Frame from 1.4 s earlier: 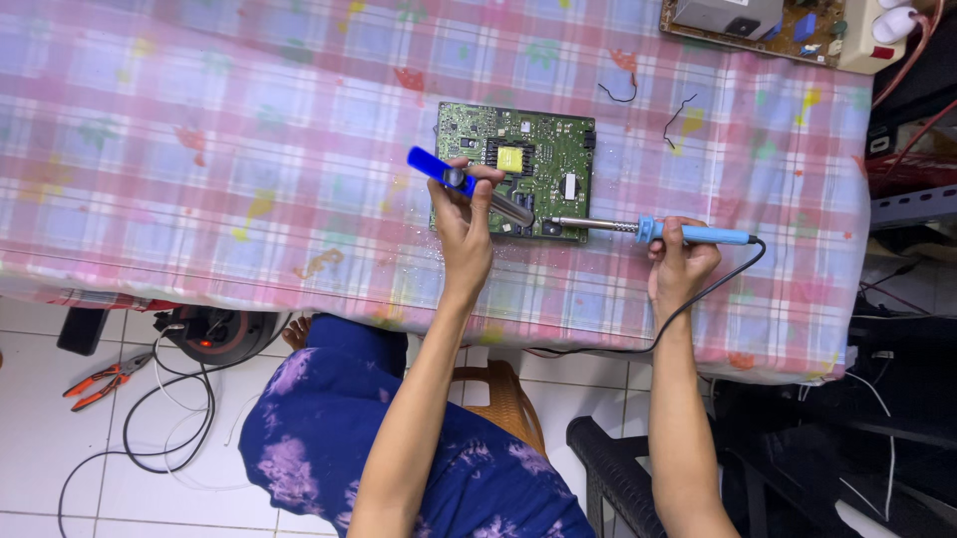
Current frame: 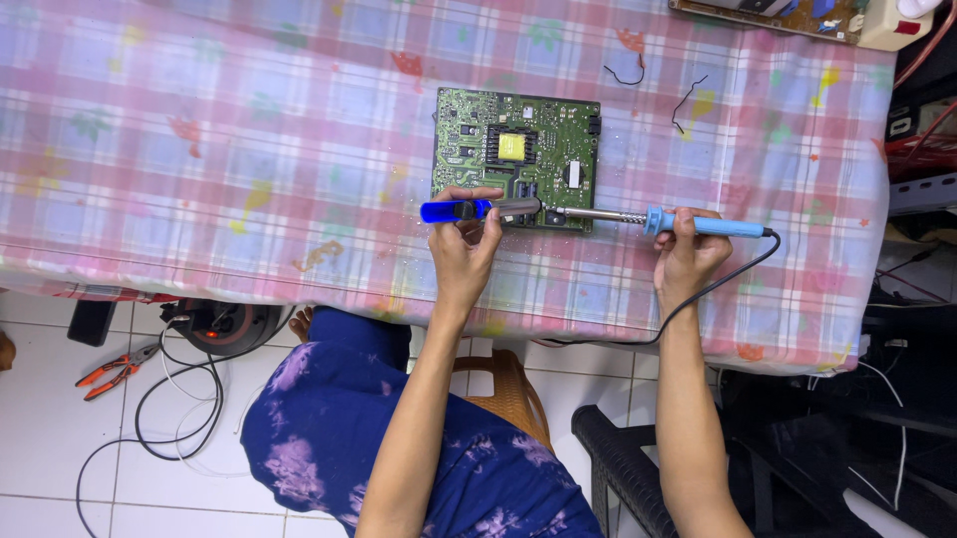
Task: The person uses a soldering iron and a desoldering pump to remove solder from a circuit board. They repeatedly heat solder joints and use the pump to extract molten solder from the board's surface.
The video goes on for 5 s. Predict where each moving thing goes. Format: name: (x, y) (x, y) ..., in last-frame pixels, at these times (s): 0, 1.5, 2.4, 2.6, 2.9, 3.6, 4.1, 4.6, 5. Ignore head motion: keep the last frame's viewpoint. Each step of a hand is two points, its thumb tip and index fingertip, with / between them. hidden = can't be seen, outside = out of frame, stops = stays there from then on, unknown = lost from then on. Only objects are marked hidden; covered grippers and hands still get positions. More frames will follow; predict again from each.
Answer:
blue and silver desoldering pump: (484, 209) (485, 210) (485, 211) (486, 211) (489, 214) (519, 219) (470, 211) (394, 209) (365, 236)
left hand: (495, 209)/(471, 195) (495, 216)/(473, 199) (495, 216)/(473, 201) (495, 217)/(474, 199) (496, 220)/(475, 204) (538, 226)/(526, 208) (481, 214)/(462, 198) (379, 204)/(359, 194) (272, 246)/(342, 226)

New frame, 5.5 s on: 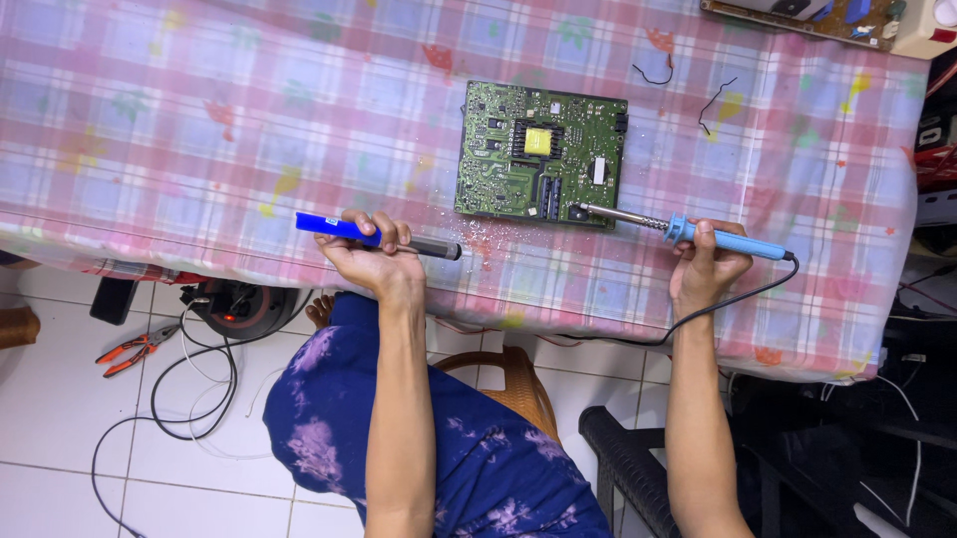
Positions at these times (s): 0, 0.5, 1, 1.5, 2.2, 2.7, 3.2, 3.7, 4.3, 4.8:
blue and silver desoldering pump: (380, 236) (460, 192) (509, 203) (520, 211) (518, 209) (521, 213) (523, 212) (520, 211) (526, 215) (530, 215)
left hand: (327, 226)/(357, 228) (469, 188)/(439, 163) (527, 210)/(508, 187) (538, 218)/(517, 197) (533, 218)/(512, 197) (536, 219)/(515, 198) (537, 221)/(519, 201) (534, 217)/(516, 198) (537, 221)/(521, 203) (543, 223)/(527, 205)

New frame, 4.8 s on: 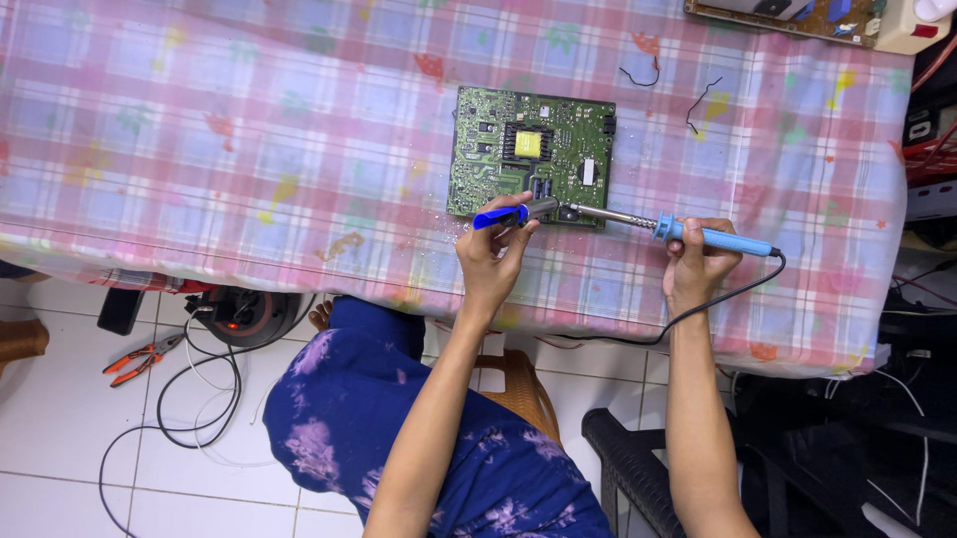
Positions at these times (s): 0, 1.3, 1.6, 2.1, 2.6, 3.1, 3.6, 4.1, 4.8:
blue and silver desoldering pump: (519, 214) (466, 201) (436, 192) (412, 196) (375, 221) (374, 231) (383, 228) (455, 200) (510, 206)
left hand: (532, 221)/(516, 204) (484, 200)/(464, 189) (451, 193)/(427, 184) (414, 189)/(395, 186) (320, 216)/(366, 212) (304, 228)/(370, 221) (359, 224)/(359, 215) (479, 195)/(450, 163) (526, 215)/(503, 191)

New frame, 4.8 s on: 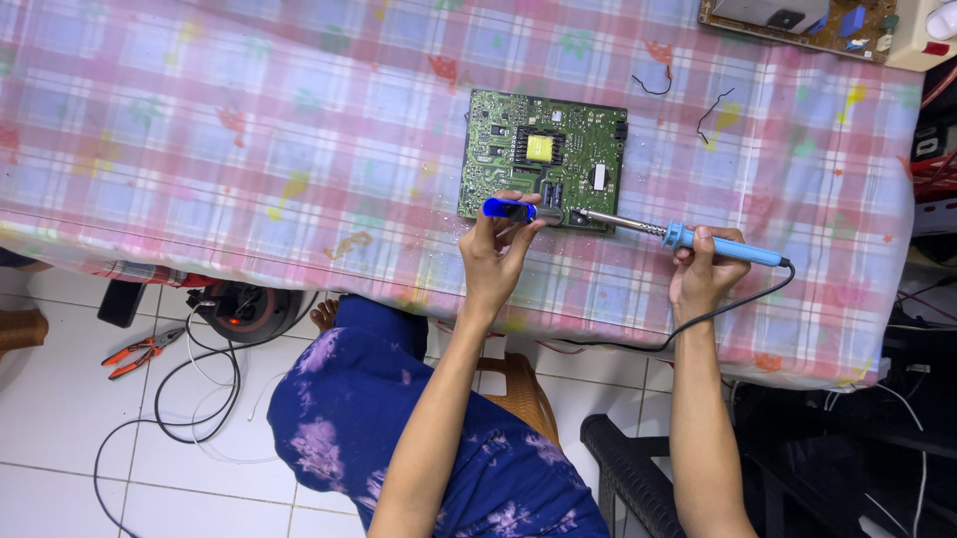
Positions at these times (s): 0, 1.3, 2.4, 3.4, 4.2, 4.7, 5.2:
light blue soldering iron: (679, 236) (680, 237) (624, 206) (682, 231) (682, 232) (688, 237) (691, 236)
blue and silver desoldering pump: (525, 212) (524, 214) (512, 219) (511, 215) (512, 212) (527, 216) (550, 217)
left hand: (540, 221)/(518, 197) (537, 222)/(516, 199) (524, 227)/(500, 207) (523, 220)/(496, 203) (524, 220)/(500, 200) (538, 223)/(514, 204) (563, 226)/(547, 205)
right hand: (702, 224)/(704, 236) (702, 225)/(704, 237) (616, 194)/(629, 193) (701, 216)/(702, 230) (702, 217)/(702, 229) (711, 223)/(711, 235) (714, 224)/(713, 235)

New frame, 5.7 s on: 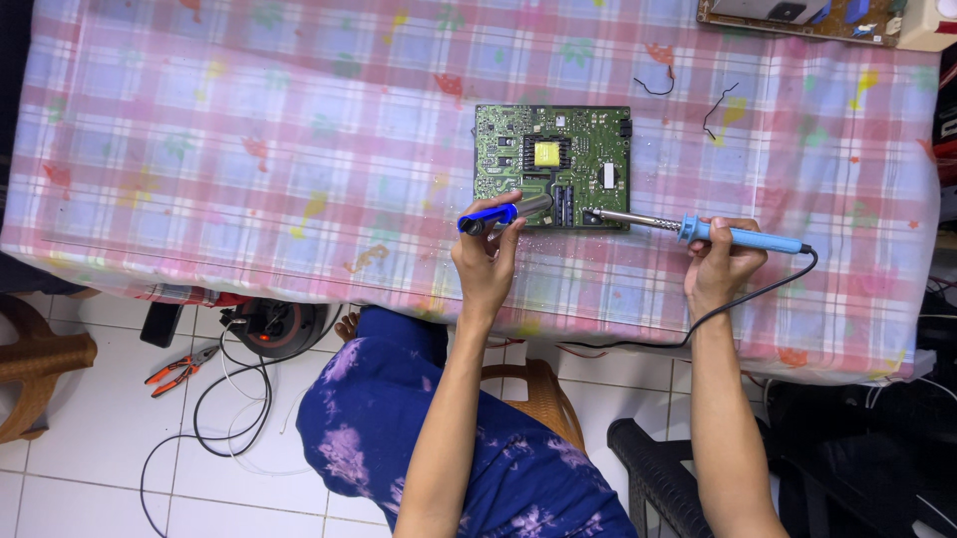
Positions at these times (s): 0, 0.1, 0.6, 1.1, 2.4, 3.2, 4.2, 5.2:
light blue soldering iron: (695, 229) (695, 230) (694, 231) (664, 214) (680, 224) (681, 228) (674, 249) (647, 272)
blue and silver desoldering pump: (507, 212) (510, 214) (511, 217) (479, 224) (480, 227) (472, 223) stops
left hand: (517, 219)/(496, 202) (519, 218)/(499, 202) (522, 222)/(500, 207) (493, 227)/(466, 214) (492, 231)/(467, 215) (486, 226)/(459, 212) stops
right hand: (718, 216)/(720, 227) (717, 215)/(719, 227) (717, 216)/(718, 228) (678, 196)/(689, 202) (697, 206)/(699, 213) (704, 214)/(705, 227) (698, 241)/(700, 253) (661, 270)/(667, 278)

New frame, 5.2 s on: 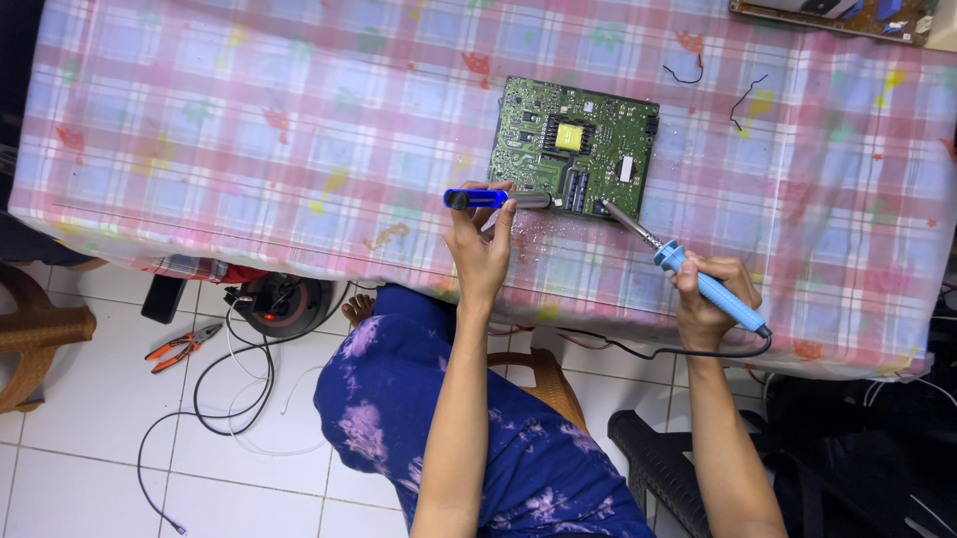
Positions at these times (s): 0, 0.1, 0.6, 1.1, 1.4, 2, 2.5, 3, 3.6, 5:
light blue soldering iron: (673, 259) (678, 255) (727, 220) (726, 222) (724, 222) (704, 229) stops
blue and silver desoldering pump: (499, 199) (499, 199) (547, 204) (576, 199) (568, 192) (441, 217) (430, 236) (483, 209) (511, 201) (556, 211)
left hand: (512, 202)/(485, 189) (512, 201)/(485, 188) (560, 208)/(539, 192) (588, 206)/(578, 186) (584, 197)/(572, 177) (364, 224)/(428, 211) (375, 230)/(421, 236) (469, 205)/(458, 188) (525, 200)/(495, 180) (573, 215)/(552, 199)
right hand: (688, 256)/(692, 265) (693, 250)/(698, 259) (759, 212)/(751, 228) (757, 214)/(751, 229) (755, 213)/(749, 228) (731, 213)/(727, 229) stops

